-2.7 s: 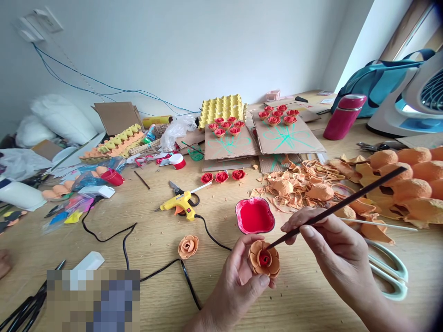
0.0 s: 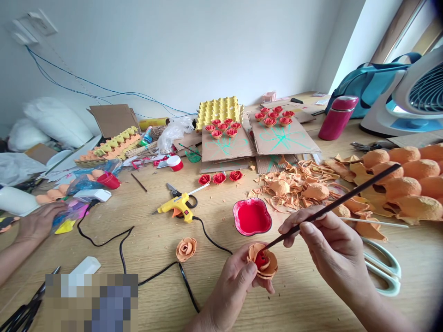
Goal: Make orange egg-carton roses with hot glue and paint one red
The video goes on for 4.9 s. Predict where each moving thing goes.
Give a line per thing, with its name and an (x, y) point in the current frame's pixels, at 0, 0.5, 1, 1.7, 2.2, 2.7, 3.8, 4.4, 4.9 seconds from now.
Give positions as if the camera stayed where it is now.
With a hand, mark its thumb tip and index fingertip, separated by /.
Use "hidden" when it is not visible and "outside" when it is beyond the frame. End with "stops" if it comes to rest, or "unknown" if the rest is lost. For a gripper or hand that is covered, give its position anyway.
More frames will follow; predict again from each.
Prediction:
orange egg-carton rose with red center: (262, 261) (262, 260) (263, 262) (273, 272) (274, 272) (266, 265) (263, 263) stops
long dark paintbrush: (330, 207) (331, 206) (324, 204) (320, 214) (315, 212) (337, 199) (316, 210) (331, 210) (329, 211)
left hand: (257, 261)/(271, 251) (254, 258)/(270, 252) (256, 261)/(270, 249) (275, 281)/(278, 258) (276, 285)/(275, 258) (262, 272)/(271, 252) (255, 264)/(269, 254) stops
right hand: (302, 226)/(295, 227) (306, 220)/(299, 221) (303, 215)/(295, 216) (283, 223)/(278, 225) (281, 224)/(277, 226) (306, 211)/(299, 212) (299, 222)/(291, 224) (301, 229)/(290, 229) (299, 228)/(292, 231)

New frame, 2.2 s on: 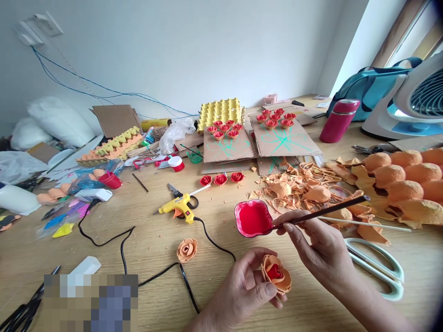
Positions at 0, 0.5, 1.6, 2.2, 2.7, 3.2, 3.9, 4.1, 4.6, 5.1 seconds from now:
orange egg-carton rose with red center: (276, 274) (268, 266) (265, 265) (264, 264) (264, 263) (264, 262) (264, 262) (264, 261) (265, 260) (269, 265)
long dark paintbrush: (318, 214) (340, 202) (319, 212) (334, 212) (332, 213) (350, 221) (346, 220) (344, 217) (357, 212) (350, 210)
left hand: (279, 288)/(277, 260) (265, 274)/(273, 254) (257, 266)/(271, 256) (259, 264)/(271, 257) (258, 264)/(269, 256) (261, 264)/(269, 257) (262, 266)/(268, 254) (264, 267)/(268, 250) (271, 275)/(265, 243) (281, 283)/(269, 248)
right hand: (284, 225)/(279, 228) (309, 213)/(301, 214) (301, 224)/(294, 226) (304, 231)/(293, 231) (302, 230)/(295, 233) (297, 240)/(288, 242) (301, 239)/(291, 242) (301, 236)/(290, 237) (315, 229)/(302, 230) (304, 221)/(291, 220)

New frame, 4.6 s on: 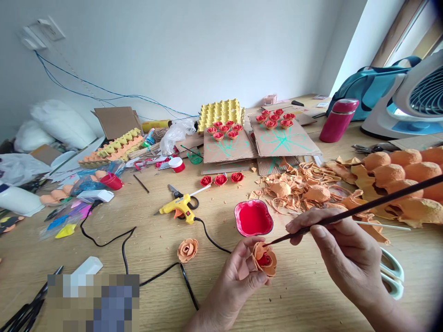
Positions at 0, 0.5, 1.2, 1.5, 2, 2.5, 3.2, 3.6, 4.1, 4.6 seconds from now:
long dark paintbrush: (354, 211) (348, 209) (337, 213) (346, 210) (345, 229) (344, 230) (346, 238) (347, 258) (346, 254) (345, 257)
left hand: (270, 274)/(265, 243) (280, 282)/(269, 247) (281, 281)/(271, 252) (278, 282)/(267, 247) (274, 280)/(268, 248) (275, 278)/(268, 249) (274, 276)/(268, 250) (272, 271)/(265, 247) stops
right hand: (313, 228)/(300, 229) (303, 220)/(290, 219) (295, 226)/(284, 228) (327, 218)/(314, 217) (310, 240)/(292, 240) (311, 243)/(296, 248) (308, 249)/(291, 251) (304, 260)/(292, 257) (312, 260)/(298, 255) (312, 265)/(294, 264)

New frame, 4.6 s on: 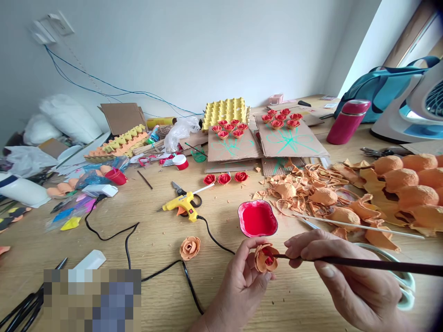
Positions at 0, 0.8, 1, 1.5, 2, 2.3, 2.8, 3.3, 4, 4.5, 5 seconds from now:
orange egg-carton rose with red center: (267, 258) (269, 260) (270, 261) (270, 261) (269, 260) (268, 258) (267, 257) (270, 262) (271, 263) (273, 265) (274, 266)
long dark paintbrush: (359, 264) (358, 256) (360, 265) (359, 257) (358, 254) (360, 259) (360, 268) (358, 233) (331, 230) (355, 223) (360, 238)
left hand: (276, 272)/(269, 246) (280, 277)/(271, 247) (281, 279)/(272, 248) (281, 278)/(272, 248) (280, 277)/(271, 246) (279, 275)/(270, 245) (278, 274)/(269, 244) (283, 279)/(273, 249) (279, 277)/(274, 249) (279, 277)/(274, 252) (281, 278)/(277, 254)
right hand: (322, 270)/(302, 268) (324, 263)/(303, 261) (308, 265)/(294, 265) (312, 264)/(296, 263) (325, 263)/(302, 263) (317, 264)/(299, 263) (316, 267)/(299, 269) (305, 234)/(293, 230) (293, 232)/(283, 234) (326, 231)/(308, 231) (315, 249)/(298, 252)

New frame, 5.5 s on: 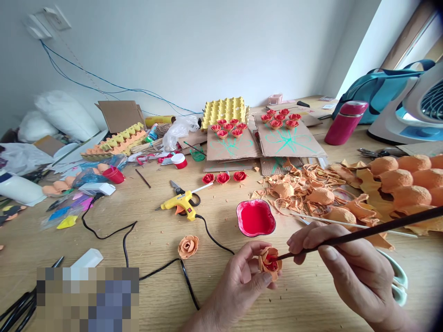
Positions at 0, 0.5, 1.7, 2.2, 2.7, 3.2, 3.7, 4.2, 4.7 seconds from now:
long dark paintbrush: (358, 235) (358, 243) (357, 242) (359, 232) (327, 220) (346, 218) (355, 237) (359, 250) (360, 259)
left hand: (278, 274)/(273, 252) (278, 274)/(274, 251) (274, 268)/(271, 247) (271, 266)/(269, 245) (269, 266)/(272, 252) (259, 254)/(269, 254) (267, 264)/(268, 246) stops
right hand: (324, 250)/(303, 253) (316, 255)/(294, 258) (324, 252)/(302, 256) (321, 237)/(303, 242) (292, 227)/(283, 229) (298, 225)/(288, 227) (321, 245)/(302, 248) (311, 256)/(291, 257) (317, 264)/(296, 264)

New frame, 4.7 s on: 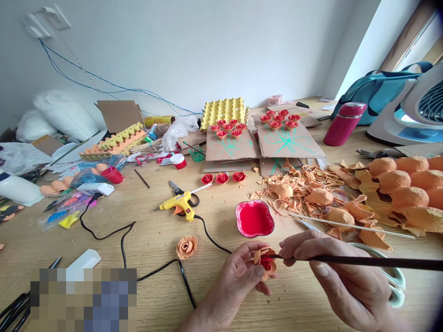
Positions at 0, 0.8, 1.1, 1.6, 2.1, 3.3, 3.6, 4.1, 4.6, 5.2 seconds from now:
orange egg-carton rose with red center: (265, 263) (264, 261) (261, 258) (259, 255) (270, 260) (273, 273) (272, 271) (265, 264) (260, 262) (258, 262)
long dark paintbrush: (357, 261) (356, 267) (360, 248) (363, 207) (364, 204) (317, 219) (315, 221) (353, 228) (349, 252) (348, 267)
left hand: (266, 268)/(268, 248) (266, 266)/(267, 246) (256, 256)/(262, 244) (246, 246)/(263, 246) (266, 271)/(272, 248) (292, 308)/(276, 255) (290, 304)/(274, 255) (277, 291)/(266, 250) (271, 279)/(264, 248) (266, 277)/(263, 251)
right hand: (315, 266)/(294, 265) (322, 272)/(300, 272) (331, 256)/(309, 260) (326, 218)/(314, 213) (330, 215)/(321, 213) (286, 229)/(282, 229) (286, 232)/(280, 230) (322, 235)/(317, 229) (308, 256)/(302, 254) (302, 266)/(295, 262)

